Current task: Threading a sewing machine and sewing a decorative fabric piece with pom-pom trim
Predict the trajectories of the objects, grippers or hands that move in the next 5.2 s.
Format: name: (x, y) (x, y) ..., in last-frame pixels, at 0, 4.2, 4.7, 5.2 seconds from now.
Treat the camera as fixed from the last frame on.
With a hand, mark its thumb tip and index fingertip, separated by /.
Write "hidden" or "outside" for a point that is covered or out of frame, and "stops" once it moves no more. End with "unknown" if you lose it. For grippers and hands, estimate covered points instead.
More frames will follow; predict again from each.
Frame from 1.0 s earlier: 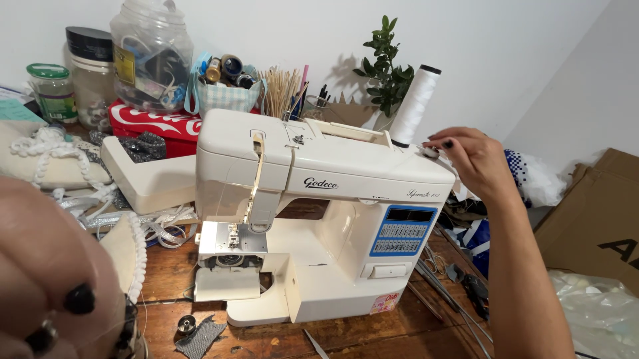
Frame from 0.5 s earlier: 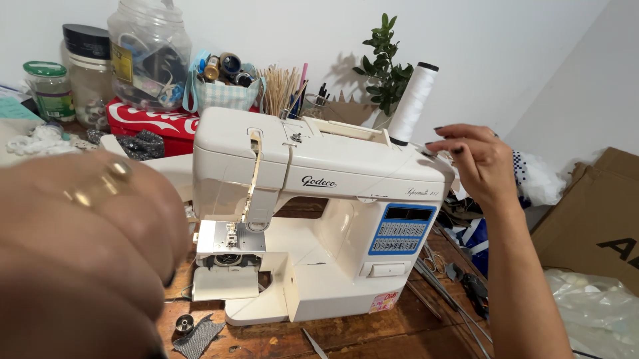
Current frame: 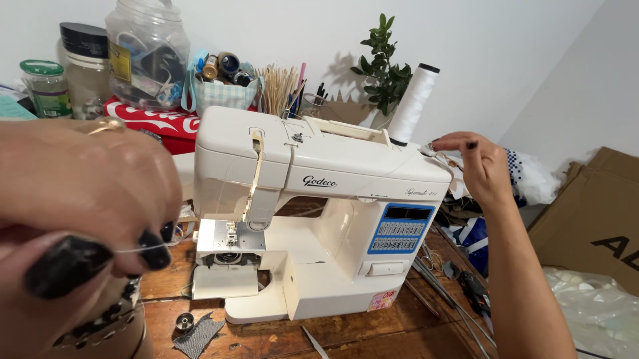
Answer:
white sewing thread strand: (165, 244) (221, 197) (282, 134) (407, 184)
right hand: (470, 137)/(435, 148) (428, 143)/(415, 141) (421, 129)/(415, 124) (430, 181)/(425, 171)

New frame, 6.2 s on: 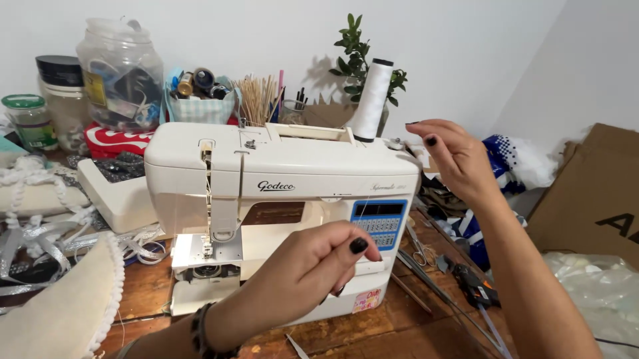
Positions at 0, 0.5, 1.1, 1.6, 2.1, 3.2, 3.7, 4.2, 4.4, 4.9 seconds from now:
white sewing thread strand: (371, 199) (334, 187) (302, 164) (288, 167) (297, 179) (304, 178) (307, 184) (313, 193) (315, 193) (308, 187)
left hand: (360, 246)/(376, 262) (296, 221)/(284, 238) (249, 191)/(261, 173) (234, 183)/(233, 202) (244, 207)/(227, 232) (253, 214)/(265, 198) (263, 218)/(247, 232) (275, 231)/(249, 246) (276, 233)/(249, 249) (267, 230)/(267, 230)
right hand: (427, 137)/(407, 131) (417, 138)/(393, 141) (422, 139)/(398, 142) (428, 141)/(403, 144) (422, 140)/(402, 142) (411, 127)/(390, 138) (413, 144)/(397, 146) (422, 139)/(405, 144) (412, 138)/(395, 143) (421, 143)/(402, 146)

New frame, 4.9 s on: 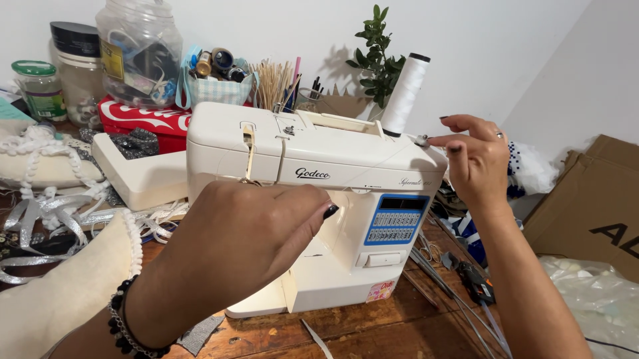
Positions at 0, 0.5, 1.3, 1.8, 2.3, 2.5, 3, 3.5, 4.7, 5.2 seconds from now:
white sewing thread strand: (359, 175) (359, 176) (362, 172) (358, 173) (358, 173) (360, 173) (384, 178) (467, 183) (386, 175) (406, 173)
left hand: (318, 214)/(314, 214) (320, 214)/(302, 225) (318, 210)/(300, 222) (318, 209)/(298, 222) (317, 206)/(297, 222) (318, 205)/(308, 216) (356, 202)/(356, 207) (472, 222)/(470, 223) (344, 210)/(331, 228) (381, 204)/(391, 207)
right hand: (455, 140)/(429, 141) (459, 133)/(431, 138) (450, 139)/(424, 139) (456, 141)/(427, 141) (460, 139)/(432, 141) (447, 131)/(421, 135) (458, 145)/(433, 145) (461, 130)/(423, 137) (461, 142)/(430, 143) (468, 149)/(439, 144)

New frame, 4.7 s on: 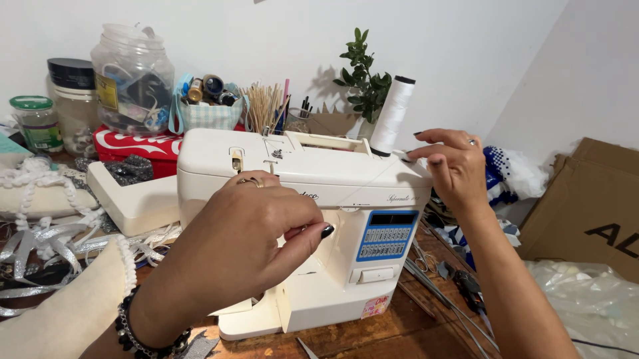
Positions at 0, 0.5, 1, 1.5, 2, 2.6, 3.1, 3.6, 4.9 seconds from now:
white sewing thread strand: (357, 189) (380, 186) (412, 208) (345, 170) (267, 131) (272, 143) (308, 194) (350, 221) (395, 207)
left hand: (319, 225)/(309, 243) (357, 217)/(367, 219) (408, 244)/(418, 241) (290, 178)/(284, 199) (148, 116)/(159, 126) (144, 139)/(148, 160) (215, 232)/(218, 248) (306, 272)/(302, 286) (380, 247)/(386, 239)
right hand: (435, 153)/(410, 155) (443, 160)/(419, 156) (434, 162)/(407, 156) (416, 155)/(405, 152) (425, 149)/(413, 139) (422, 157)/(412, 152) (425, 150)/(413, 152) (425, 147)/(414, 146) (438, 144)/(414, 152)

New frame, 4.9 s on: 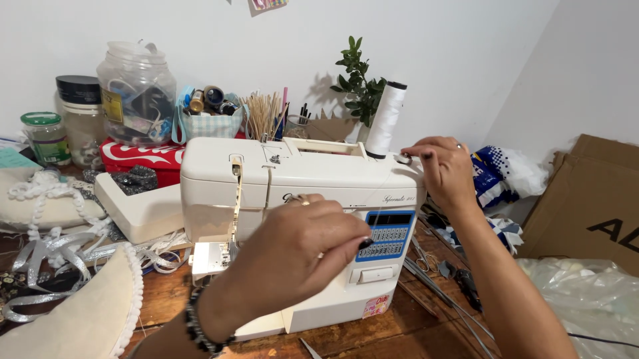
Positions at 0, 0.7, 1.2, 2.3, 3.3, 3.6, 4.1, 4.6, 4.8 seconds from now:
white sewing thread strand: (377, 204) (430, 216) (385, 197) (396, 203) (379, 188) (375, 185) (422, 201) (380, 196) (378, 189)
left hand: (364, 242)/(371, 235) (431, 248)/(435, 249) (367, 220)/(369, 227) (390, 235)/(391, 238) (356, 211)/(354, 217) (348, 205)/(344, 211) (429, 232)/(431, 234) (363, 224)/(365, 226) (356, 211)/(354, 211)
right hand: (424, 144)/(404, 153) (429, 151)/(399, 152) (420, 154)/(400, 154) (429, 158)/(408, 160) (431, 155)/(413, 159) (419, 147)/(401, 154) (437, 156)/(412, 154) (418, 145)/(401, 154) (425, 144)/(407, 153)

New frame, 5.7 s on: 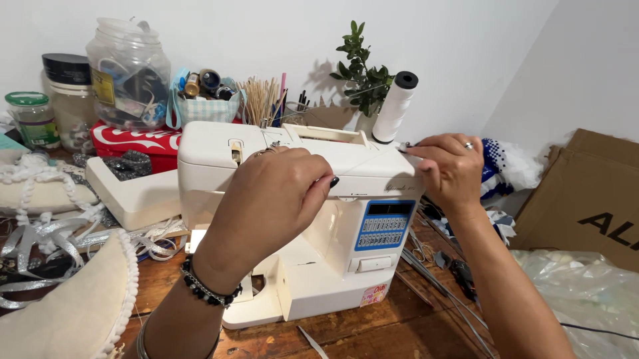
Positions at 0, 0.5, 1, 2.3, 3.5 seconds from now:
white sewing thread strand: (359, 164) (351, 171) (422, 205) (367, 172) (376, 173)
tall white thread spool: (394, 107) (395, 107) (406, 111) (409, 113) (395, 112)
left hand: (327, 177)/(315, 193) (311, 190)/(298, 213) (419, 244)/(414, 252) (332, 188)/(320, 204) (351, 192)/(345, 203)
right hand: (420, 160)/(408, 151) (433, 134)/(404, 142) (423, 153)/(409, 150) (419, 156)/(413, 152) (435, 147)/(417, 150)

